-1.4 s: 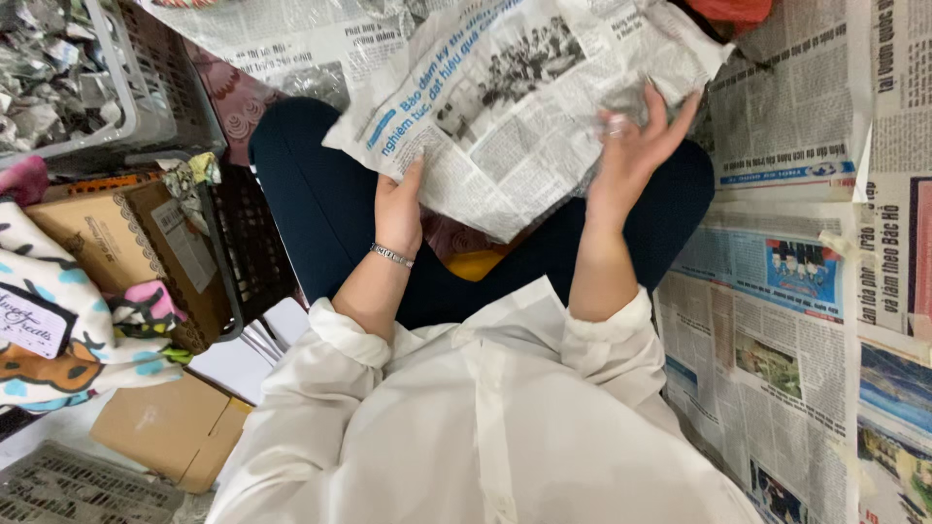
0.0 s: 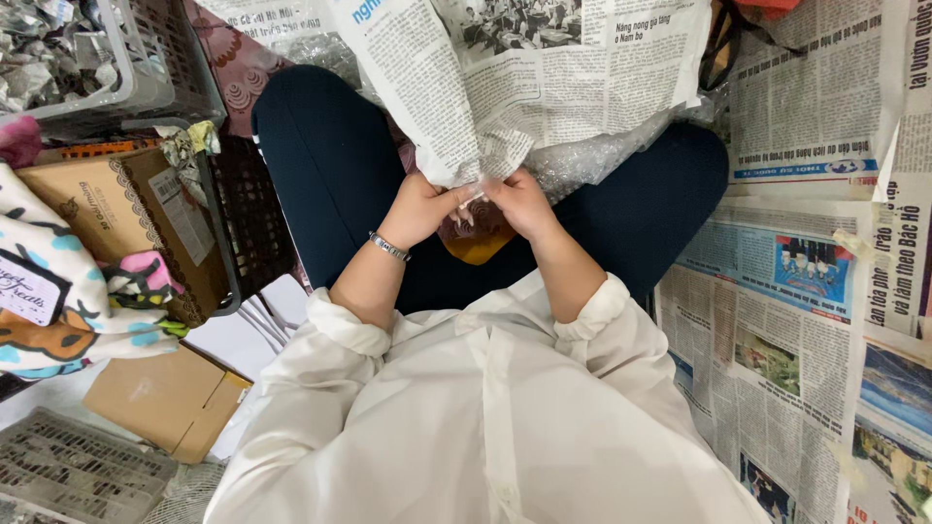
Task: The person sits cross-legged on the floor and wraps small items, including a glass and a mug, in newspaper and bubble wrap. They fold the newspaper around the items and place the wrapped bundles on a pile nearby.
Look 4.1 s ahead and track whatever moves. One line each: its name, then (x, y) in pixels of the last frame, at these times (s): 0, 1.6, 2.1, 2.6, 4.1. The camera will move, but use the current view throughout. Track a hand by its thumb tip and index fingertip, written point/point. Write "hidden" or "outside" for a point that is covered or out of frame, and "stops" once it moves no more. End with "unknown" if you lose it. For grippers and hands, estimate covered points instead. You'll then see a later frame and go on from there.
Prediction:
torn strip of newspaper: hidden (352, 77) (219, 9) (369, 66) (480, 186)
left hand: (472, 191)/(475, 184) (274, 92)/(299, 84) (47, 15)/(56, 1) (378, 145)/(365, 140) (467, 195)/(481, 205)
right hand: (486, 181)/(475, 173) (533, 139)/(509, 152) (531, 141)/(512, 156) (478, 214)/(460, 196) (492, 191)/(484, 183)

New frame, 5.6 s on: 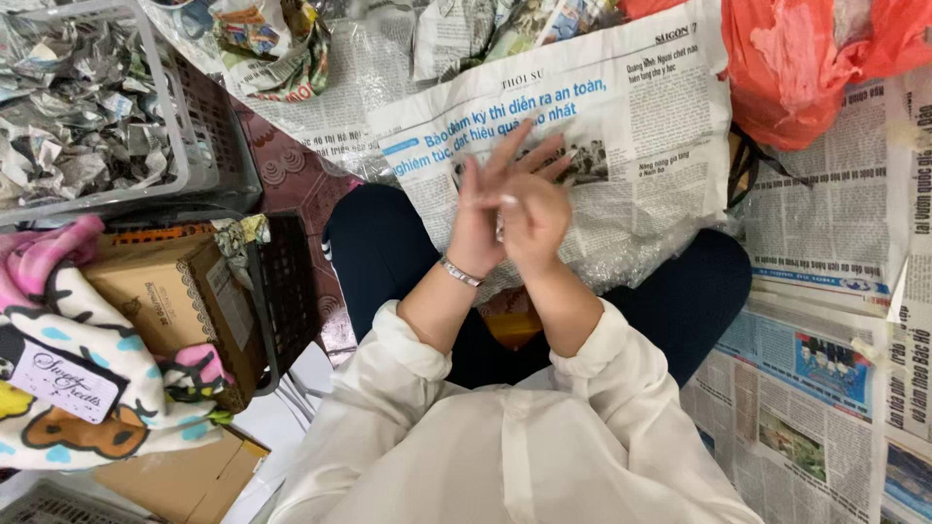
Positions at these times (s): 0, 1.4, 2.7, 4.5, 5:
left hand: (462, 154)/(531, 126) (378, 169)/(411, 98) (461, 137)/(441, 93) unknown
right hand: (503, 188)/(495, 178) (403, 252)/(423, 169) unknown

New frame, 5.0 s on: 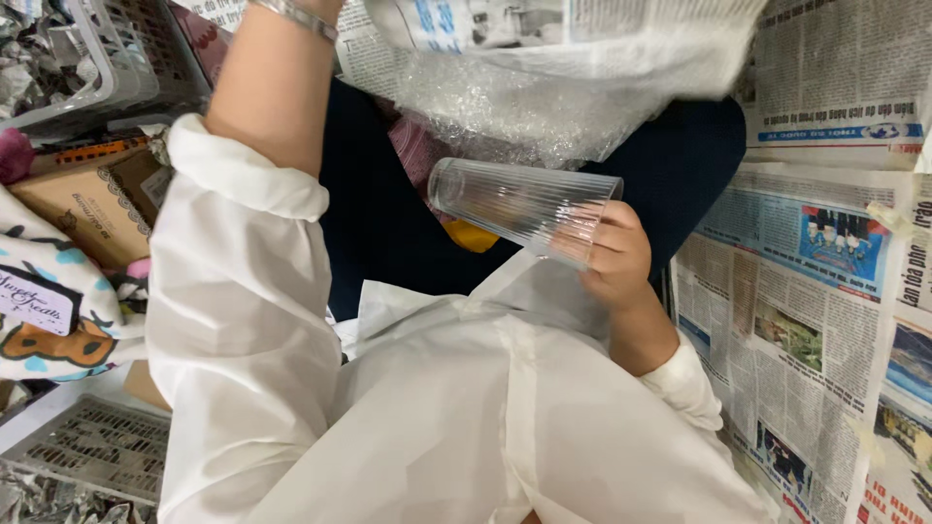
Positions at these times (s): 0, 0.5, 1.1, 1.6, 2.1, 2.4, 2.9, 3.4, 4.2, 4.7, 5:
newspaper sheet with blue headline: hidden (547, 55) (509, 76) (506, 66) (499, 19) (506, 37) (512, 52) (512, 65) (521, 61) (521, 64) (521, 56)
clear ribbed drinking glass: (524, 207) (550, 131) (526, 79) (513, 82) (511, 94) (513, 95) (512, 85) stops
right hand: (567, 242)/(555, 238) (576, 175)/(584, 161) (571, 119)/(575, 106) (534, 110)/(538, 99) (519, 144)/(550, 81) (530, 151)/(550, 94) (539, 131)/(542, 111) (533, 135)/(547, 109) (541, 131)/(553, 123) stops

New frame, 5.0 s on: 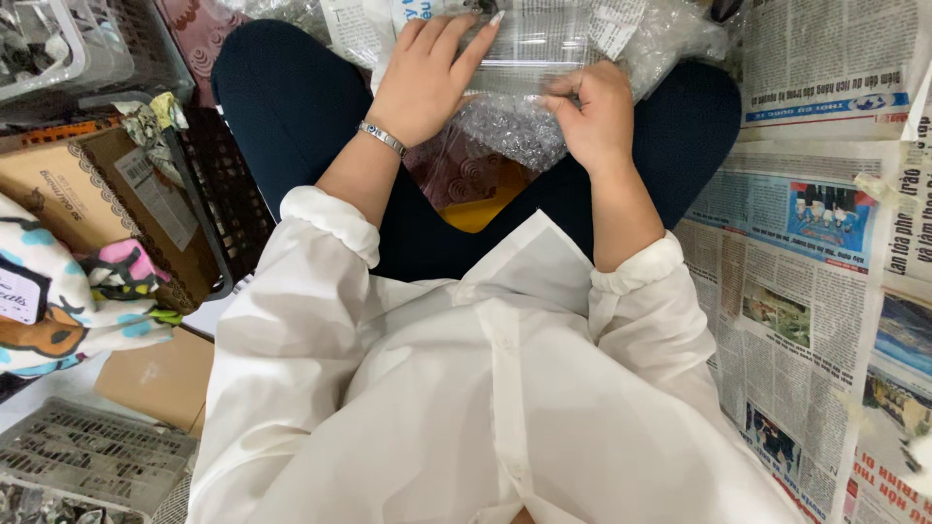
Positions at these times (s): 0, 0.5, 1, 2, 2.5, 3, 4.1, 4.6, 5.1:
newspaper sheet with blue headline: (524, 29) (520, 14) (514, 21) (511, 28) (518, 33) (521, 56) (523, 62) (539, 45) (534, 37)
clear ribbed drinking glass: (521, 58) (520, 60) (516, 73) (512, 85) hidden hidden (528, 113) (525, 94) (533, 64)
left hand: (465, 89)/(489, 26) (469, 101)/(494, 20) (486, 109)/(492, 32) (494, 118)/(531, 57) (498, 140)/(531, 65) (495, 160)/(534, 83) (494, 143)/(509, 61) (489, 106)/(525, 43) (511, 103)/(516, 20)
right hand: (541, 100)/(553, 94) (540, 101)/(553, 92) (539, 103)/(550, 88) (546, 82)/(557, 91) (564, 126)/(579, 112) (557, 132)/(566, 134) outside unknown

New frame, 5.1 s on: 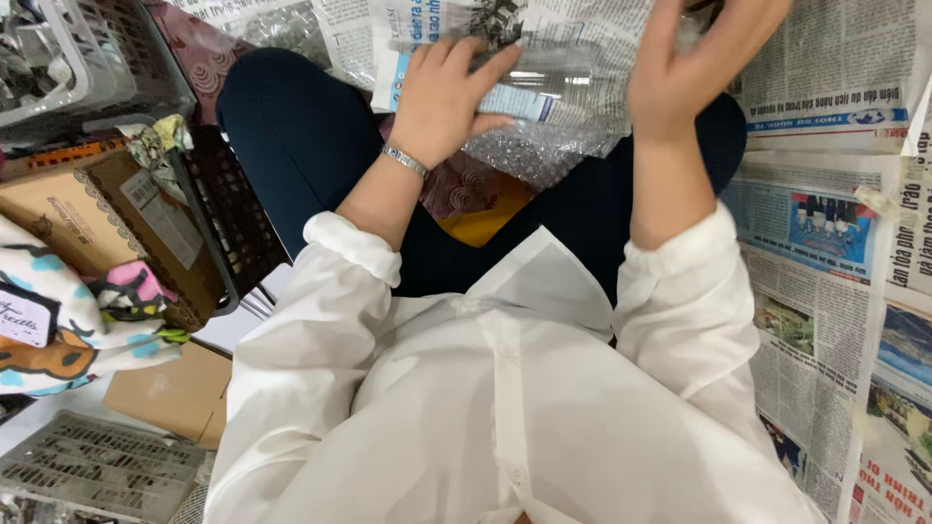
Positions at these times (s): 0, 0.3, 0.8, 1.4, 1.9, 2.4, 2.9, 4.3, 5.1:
newspaper sheet with blue headline: (532, 58) (522, 61) (520, 60) (520, 57) (508, 64) (496, 60) (492, 63) stops
clear ribbed drinking glass: (532, 84) (522, 68) hidden hidden hidden hidden hidden hidden hidden
left hand: (512, 122)/(514, 43) (510, 92)/(501, 30) (509, 78)/(489, 59) (494, 131)/(520, 52) (500, 144)/(497, 58) (470, 139)/(475, 62) (463, 143)/(472, 53) (468, 115)/(469, 30) (474, 104)/(476, 19)
right hand: (643, 21)/outside (533, 138)/(544, 71) (536, 138)/(535, 67) (532, 130)/(541, 49) (500, 138)/(512, 69) (496, 146)/(506, 57) (505, 143)/(505, 69) (492, 115)/(489, 35) (506, 120)/(493, 27)

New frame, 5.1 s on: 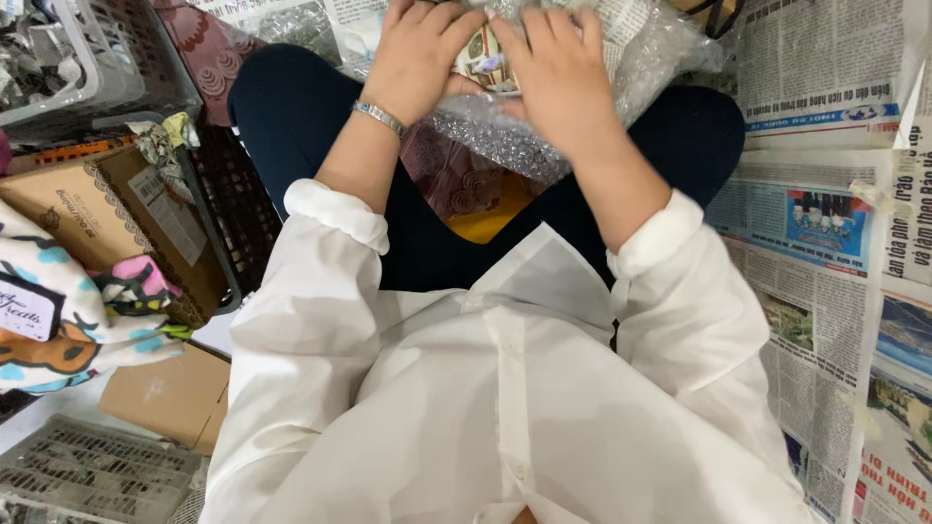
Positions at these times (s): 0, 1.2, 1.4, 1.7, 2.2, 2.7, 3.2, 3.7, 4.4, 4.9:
newspaper sheet with blue headline: (488, 58) (531, 134) (487, 123) (485, 142) (493, 144) (506, 138) (501, 143) (501, 143) (504, 140) (505, 148)
left hand: (477, 97)/(480, 13) (498, 141)/(479, 78) (498, 183)/(467, 100) (504, 193)/(479, 115) (511, 191)/(482, 114) (504, 158)/(484, 106) (500, 166)/(488, 108) (499, 169)/(489, 109) (500, 168)/(490, 106) (500, 175)/(496, 111)
right hand: (507, 112)/(496, 21) (579, 56)/(537, 66) (612, 107)/(601, 72) (500, 184)/(514, 160) (499, 200)/(522, 169) (487, 149)/(535, 126) (516, 129)/(526, 147) (491, 171)/(492, 147) (509, 146)/(538, 167) (515, 126)/(539, 147)

